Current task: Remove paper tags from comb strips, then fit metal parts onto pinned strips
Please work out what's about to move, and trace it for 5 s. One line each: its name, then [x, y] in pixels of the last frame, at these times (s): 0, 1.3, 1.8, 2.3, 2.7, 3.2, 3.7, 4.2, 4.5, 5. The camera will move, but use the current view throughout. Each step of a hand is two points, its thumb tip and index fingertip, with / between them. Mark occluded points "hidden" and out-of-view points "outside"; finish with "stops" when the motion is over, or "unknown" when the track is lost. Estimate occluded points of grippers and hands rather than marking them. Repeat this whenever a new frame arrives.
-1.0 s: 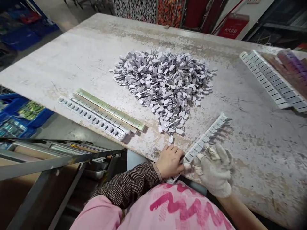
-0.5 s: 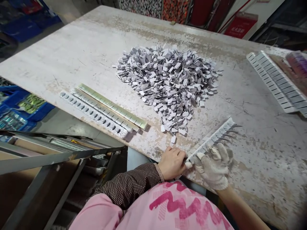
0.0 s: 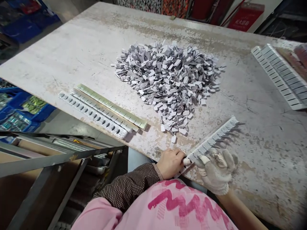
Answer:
small flat white-grey metal part: hidden [194, 136] [205, 157] [212, 167] [199, 164] hidden hidden hidden hidden hidden
small flat white-grey metal part: [174, 139] [174, 139] [174, 139] [174, 139] [174, 139] [172, 139] [185, 149] [195, 161] [203, 163] [204, 162]
left hand: [184, 161]/[182, 158] [191, 138]/[192, 136] [207, 164]/[195, 161] [212, 170]/[189, 167] [192, 160]/[187, 156] [172, 140]/[174, 139] [186, 150]/[182, 147] [198, 165]/[182, 168] [203, 166]/[183, 166] [190, 183]/[183, 165]

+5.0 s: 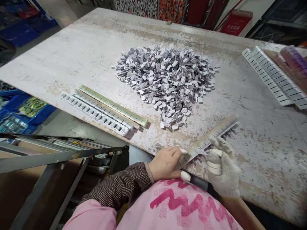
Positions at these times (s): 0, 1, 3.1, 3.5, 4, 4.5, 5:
white slotted comb strip: [204, 146] [198, 147] [197, 145] [198, 145] [199, 146] [200, 144] [206, 134]
left hand: [190, 175]/[183, 159] [179, 179]/[178, 173] [205, 165]/[185, 163] [194, 176]/[187, 159] [183, 177]/[177, 166] [183, 176]/[176, 167] [172, 127]/[170, 122]
right hand: [210, 156]/[207, 153] [189, 159]/[190, 160] [205, 151]/[196, 146] [202, 164]/[200, 163] [187, 168]/[187, 169] [184, 164]/[184, 164] [191, 152]/[191, 143]

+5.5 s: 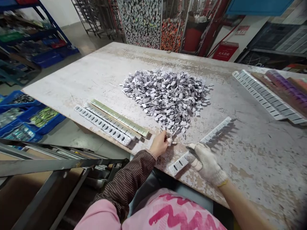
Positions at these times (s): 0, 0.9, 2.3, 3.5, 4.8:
white slotted comb strip: [202, 144] [203, 145] [226, 150] [217, 155] [203, 145]
left hand: [168, 140]/[168, 139] [176, 155]/[179, 151] [202, 177]/[202, 177] [201, 192]/[188, 192] [181, 173]/[176, 171]
right hand: [188, 156]/[187, 147] [190, 154]/[190, 148] [197, 171]/[189, 167] [201, 186]/[196, 182] [187, 168]/[192, 171]

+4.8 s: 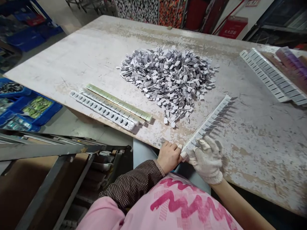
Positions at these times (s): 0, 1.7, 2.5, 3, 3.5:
white slotted comb strip: [206, 127] [216, 126] [213, 123] [208, 120] [204, 121]
left hand: [184, 154]/[178, 153] [210, 175]/[193, 175] [184, 150]/[182, 144] [177, 143]/[177, 142] [179, 145]/[177, 143]

